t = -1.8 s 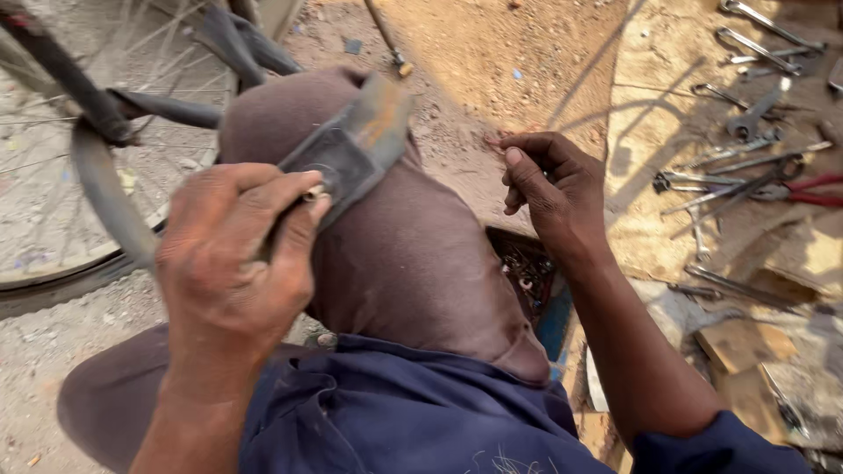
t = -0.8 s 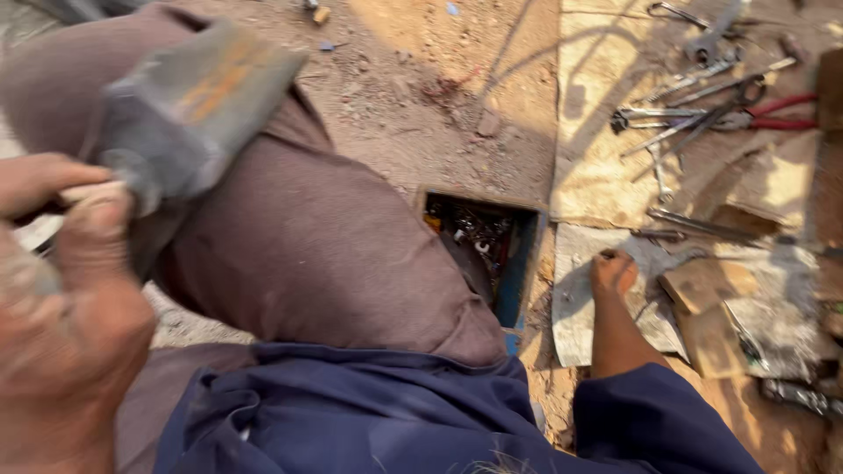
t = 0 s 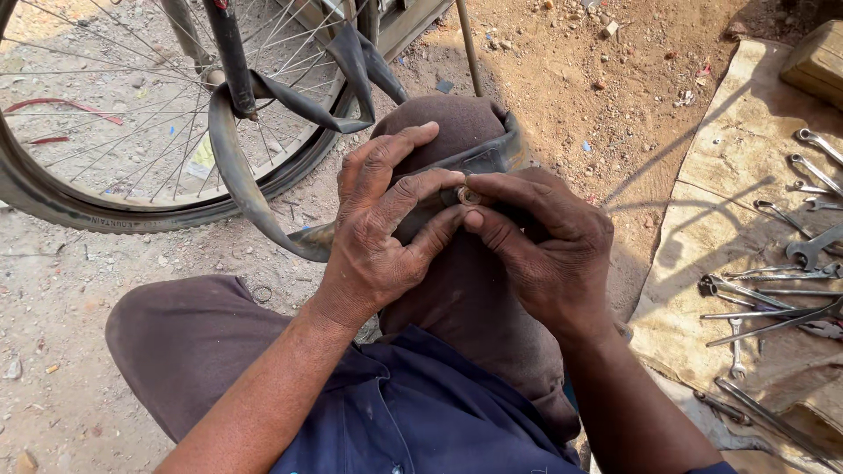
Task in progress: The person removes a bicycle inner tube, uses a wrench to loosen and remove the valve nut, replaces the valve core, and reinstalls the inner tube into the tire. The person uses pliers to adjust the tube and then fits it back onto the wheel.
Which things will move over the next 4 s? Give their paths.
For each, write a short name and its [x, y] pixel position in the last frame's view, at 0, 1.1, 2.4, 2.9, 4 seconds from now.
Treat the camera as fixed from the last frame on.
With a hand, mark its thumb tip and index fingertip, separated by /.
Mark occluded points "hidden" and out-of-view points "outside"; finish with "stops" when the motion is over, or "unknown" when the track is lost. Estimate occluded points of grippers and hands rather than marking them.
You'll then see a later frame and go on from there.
black rubber inner tube: [454, 169] [423, 193] [418, 191] [219, 69] [220, 126]
metal valve washer: [468, 196] [457, 195] [445, 183] [264, 49] [293, 149]
left hand: [467, 217]/[459, 179] [461, 222]/[432, 146] [463, 210]/[425, 115] [332, 149]/[240, 36] [288, 181]/[246, 115]
right hand: [468, 214]/[477, 176] [462, 206]/[452, 182] [457, 171]/[470, 160] [297, 56]/[304, 50] [314, 148]/[309, 132]

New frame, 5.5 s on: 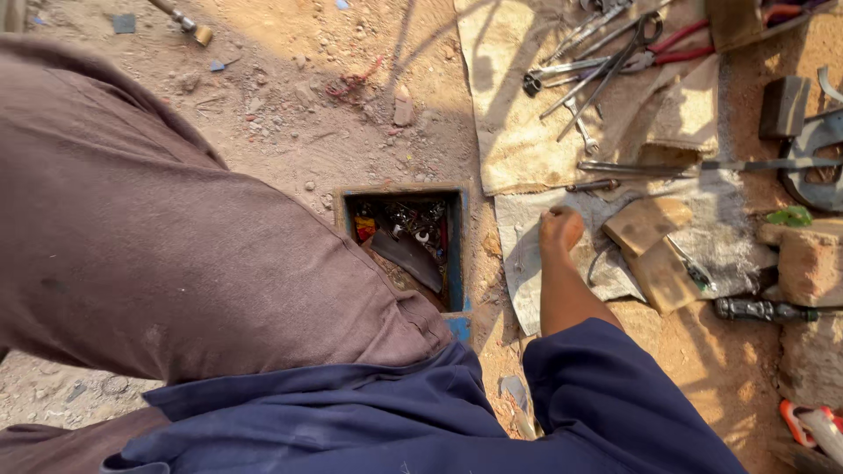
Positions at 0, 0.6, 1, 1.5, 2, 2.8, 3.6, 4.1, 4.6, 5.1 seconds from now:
small valve nut: hidden [163, 227] outside outside outside outside outside outside outside hidden
left hand: [61, 347]/outside outside outside outside outside outside outside outside outside outside
right hand: [548, 210]/[553, 208] [192, 227]/[177, 192] outside outside outside outside outside outside outside outside

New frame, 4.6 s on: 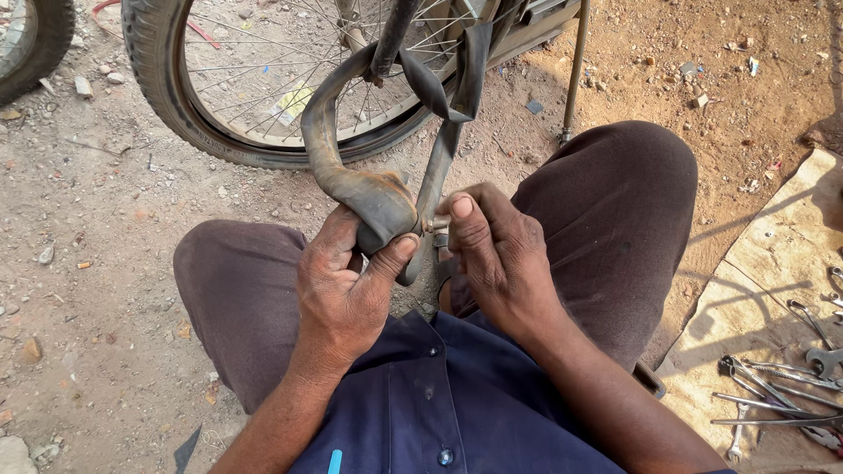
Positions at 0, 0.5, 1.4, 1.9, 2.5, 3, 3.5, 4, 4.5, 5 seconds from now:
black rubber inner tube: [375, 207] [392, 210] [419, 202] [389, 194] [357, 185] [319, 227] [293, 216] [260, 240] [222, 299] [249, 284]
small steel wrench: [738, 432] [738, 432] [738, 432] [738, 432] outside [729, 69] [323, 73] [372, 146] [484, 234] [403, 204]
left hand: [422, 241]/[407, 208] [430, 243]/[413, 211] [467, 235]/[444, 187] unknown
right hand: [455, 203]/[438, 209] [436, 207]/[422, 162] [490, 175]/[468, 139] [690, 329]/[689, 336] [717, 350]/[712, 352] [612, 132]/[616, 125] [446, 155]/[467, 143] [450, 167]/[475, 163] [499, 178]/[501, 167] [392, 204]/[413, 196]

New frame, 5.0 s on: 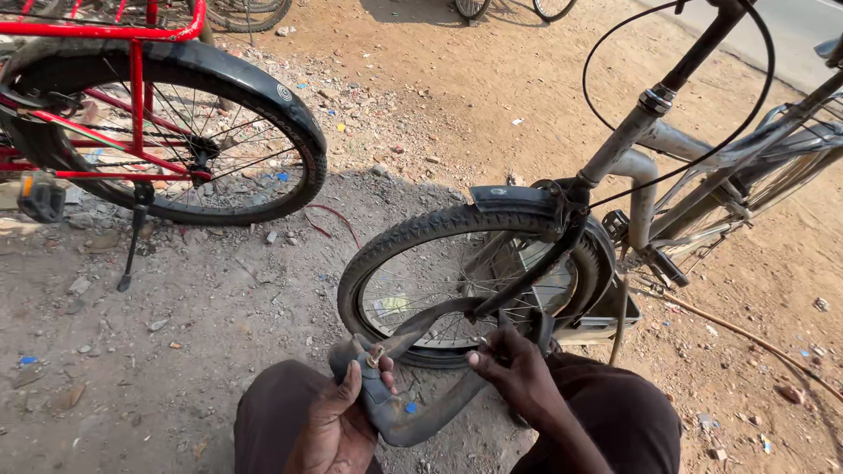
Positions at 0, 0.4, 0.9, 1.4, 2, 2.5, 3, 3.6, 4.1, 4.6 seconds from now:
black rubber inner tube: [358, 366] [416, 372] [433, 371] [419, 358] [415, 347] [409, 330] [399, 324] [427, 344] [389, 322] [411, 334]
small steel wrench: [487, 346] [478, 403] [483, 400] [483, 385] [467, 369] [459, 373] [456, 375] [514, 386] [475, 350] [490, 355]
left hand: [349, 367]/[370, 355] [427, 399]/[428, 379] [454, 400]/[448, 373] [437, 379]/[433, 357] [432, 364]/[445, 357] [436, 350]/[432, 336] [430, 347]/[425, 338] [454, 374]/[454, 364] [408, 328]/[412, 322] [431, 355]/[441, 350]
right hand: [466, 355]/[478, 358] [462, 383]/[456, 376] [465, 385]/[460, 388] [470, 391]/[484, 396] [475, 368]/[467, 368] [445, 387]/[449, 362] [446, 381]/[455, 356] [474, 350]/[482, 331] [468, 358]/[466, 351] [487, 350]/[485, 359]

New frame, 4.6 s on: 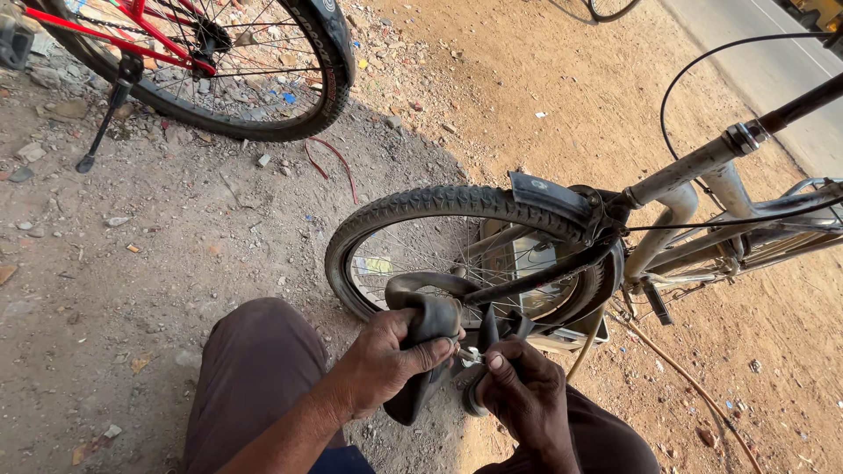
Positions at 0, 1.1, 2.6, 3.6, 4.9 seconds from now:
black rubber inner tube: [432, 316] [395, 276] [453, 326] [442, 380] [420, 343]
small steel wrench: [477, 358] [316, 254] [316, 254] [310, 255] [421, 364]
left hand: [451, 346]/[457, 342] [418, 301]/[411, 270] [465, 371]/[466, 339] [286, 261]/[297, 250] [402, 363]/[394, 367]
right hand: [499, 358]/[491, 365] [651, 381]/[762, 331] [455, 360]/[455, 335] [465, 410]/[467, 395] [448, 367]/[434, 360]

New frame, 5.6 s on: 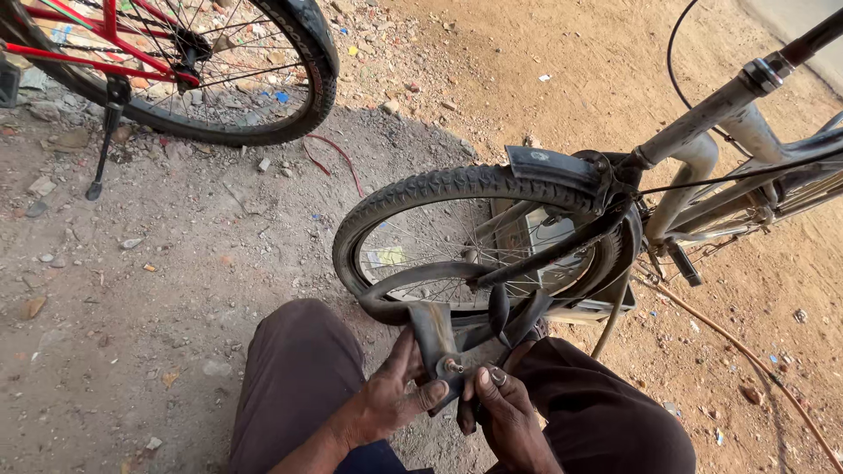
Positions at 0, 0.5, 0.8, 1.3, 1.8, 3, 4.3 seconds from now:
black rubber inner tube: [437, 345] [423, 364] [415, 339] [389, 334] [383, 326] [425, 318] [433, 337]
small steel wrench: [494, 377] [502, 376] [513, 367] [478, 367] [479, 360] [498, 329] [485, 343]
left hand: [439, 386]/[421, 321] [436, 385]/[459, 344] [449, 374]/[435, 298] [414, 374]/[414, 331] [402, 348]/[406, 339] [439, 335]/[450, 339] [443, 344]/[455, 357]
right hand: [488, 375]/[470, 402] [493, 369]/[480, 401] [479, 367]/[475, 364] [439, 362]/[441, 355] [448, 376]/[468, 365] [493, 357]/[496, 333] [497, 329]/[499, 311]

